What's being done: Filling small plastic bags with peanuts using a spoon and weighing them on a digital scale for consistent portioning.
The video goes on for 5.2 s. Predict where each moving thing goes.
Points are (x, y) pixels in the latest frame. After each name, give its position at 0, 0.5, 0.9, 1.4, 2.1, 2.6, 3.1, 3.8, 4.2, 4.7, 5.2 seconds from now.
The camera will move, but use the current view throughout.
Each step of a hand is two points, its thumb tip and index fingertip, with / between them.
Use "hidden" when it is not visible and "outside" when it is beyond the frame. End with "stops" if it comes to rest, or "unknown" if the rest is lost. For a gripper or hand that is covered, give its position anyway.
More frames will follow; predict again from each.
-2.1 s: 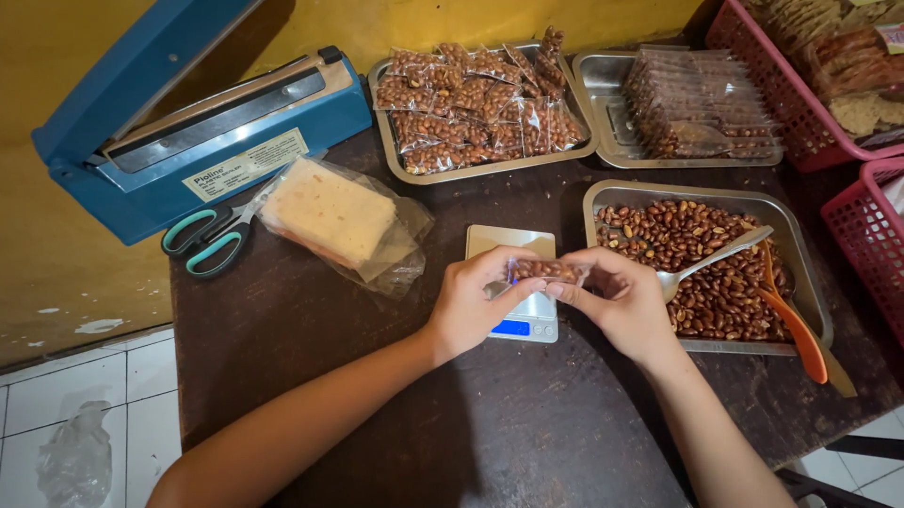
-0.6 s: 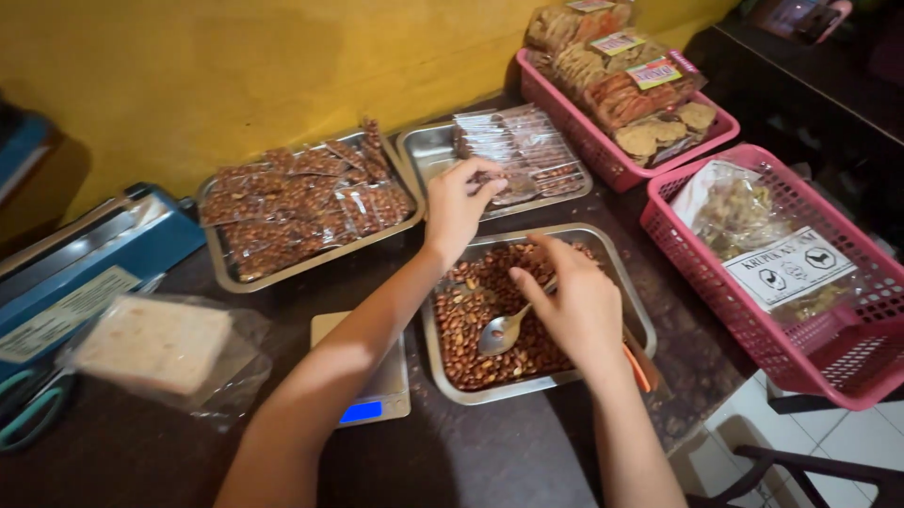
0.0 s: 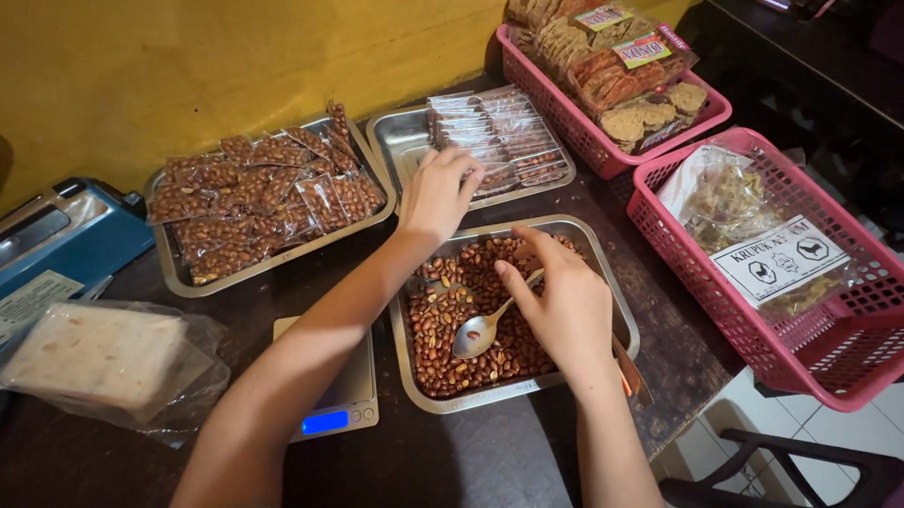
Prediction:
small clear plastic bag: hidden hidden hidden hidden hidden hidden (145, 433) (281, 320) (323, 337) (317, 307) (270, 318)
left hand: (477, 173)/(479, 176) (490, 196)/(485, 185) (488, 177)/(490, 170) (500, 193)/(493, 159) (485, 270)/(486, 231) (244, 427)/(240, 397) (148, 476)/(109, 425) (286, 310)/(319, 290) (323, 329)/(329, 319) (319, 321)/(308, 305) (240, 319)/(292, 305)
right hand: (500, 264)/(513, 227) (494, 265)/(509, 231) (501, 264)/(521, 220) (503, 261)/(522, 220) (492, 272)/(509, 230) (280, 408)/(276, 382) (142, 401)/(160, 397) (289, 368)/(284, 351) (336, 324)/(333, 324) (345, 318)/(344, 299) (296, 342)/(271, 325)

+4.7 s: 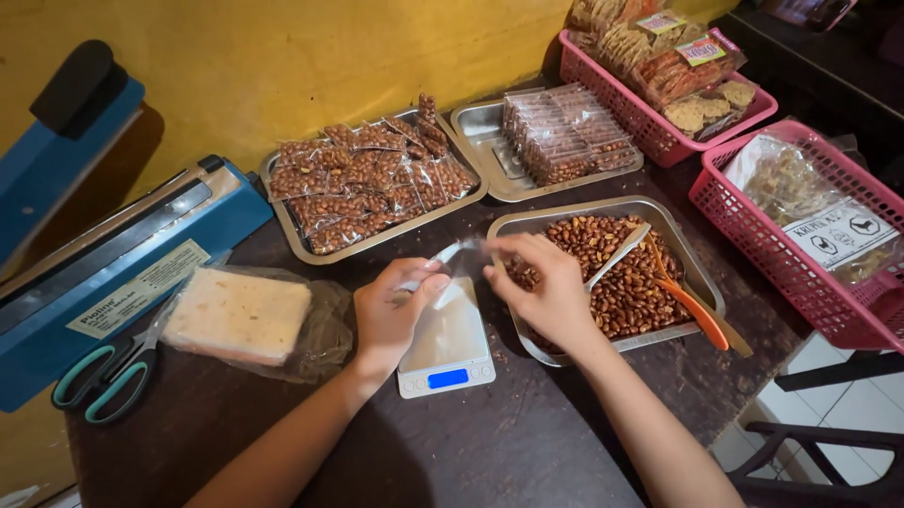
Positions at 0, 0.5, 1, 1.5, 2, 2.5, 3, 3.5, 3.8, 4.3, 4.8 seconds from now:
small clear plastic bag: (449, 262) (421, 267) (447, 268) (452, 277) (454, 275) (458, 268) (461, 267) (460, 264) (456, 282) (463, 289) (466, 289)
left hand: (443, 278)/(432, 265) (402, 264)/(431, 259) (431, 287)/(439, 261) (442, 278)/(446, 271) (437, 276)/(444, 285) (446, 284)/(428, 247) (478, 316)/(456, 255) (450, 306)/(460, 253) (462, 304)/(466, 279) (462, 300)/(468, 286) (457, 294)/(466, 284)
right hand: (482, 268)/(484, 250) (444, 288)/(424, 272) (456, 283)/(463, 205) (471, 267)/(486, 235) (471, 266)/(481, 263) (481, 263)/(478, 280) (481, 267)/(469, 275) (489, 261)/(479, 272) (471, 295)/(462, 299) (574, 242)/(575, 229) (620, 238)/(640, 221)

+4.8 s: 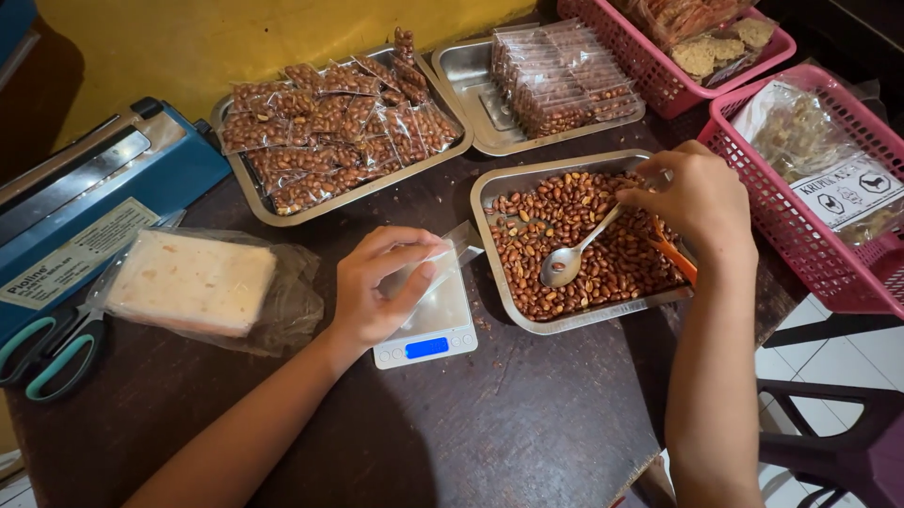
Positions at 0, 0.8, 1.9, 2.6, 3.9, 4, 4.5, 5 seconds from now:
small clear plastic bag: (444, 255) (446, 254) (451, 256) (447, 256) (463, 266) (462, 265) (465, 271) (472, 270)
metal spoon: (588, 240) (587, 198) (512, 230) (565, 211) (575, 216) (595, 198) (553, 208) (541, 206)
left hand: (433, 261)/(443, 250) (443, 276)/(447, 252) (453, 273)/(459, 250) (439, 264)/(449, 243) (462, 281)/(467, 257) (462, 282)/(468, 260) stops
right hand: (615, 197)/(638, 179) (634, 122)/(639, 112) (542, 183)/(550, 166) (596, 143)/(592, 135) (669, 167)/(657, 152) (697, 131)/(673, 118) (597, 144)/(584, 141) (603, 139)/(585, 142)

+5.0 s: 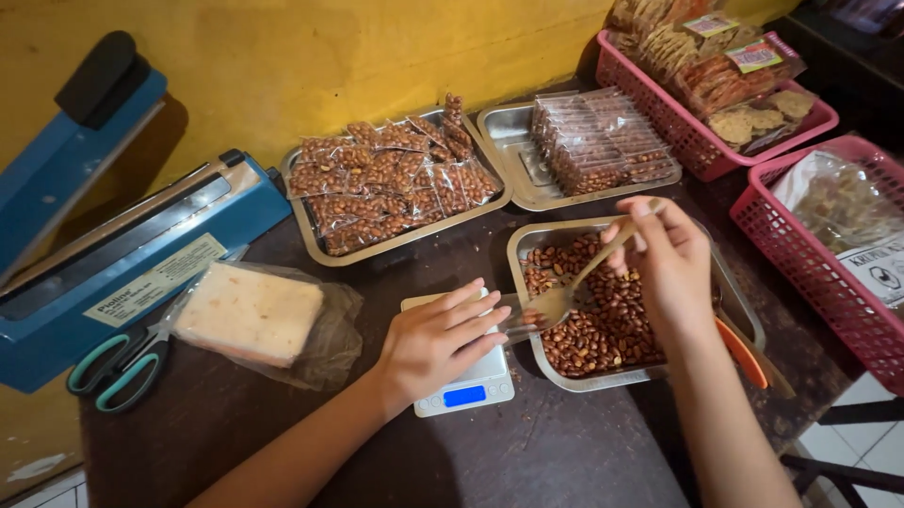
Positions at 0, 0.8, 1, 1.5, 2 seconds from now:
small clear plastic bag: (506, 320) (470, 306) (476, 330) (464, 347) (464, 347)
metal spoon: (581, 277) (602, 283) stops
left hand: (501, 336)/(507, 316) (464, 293)/(472, 282) (484, 333)/(494, 328) (413, 288)/(431, 299) (409, 280)/(420, 295)

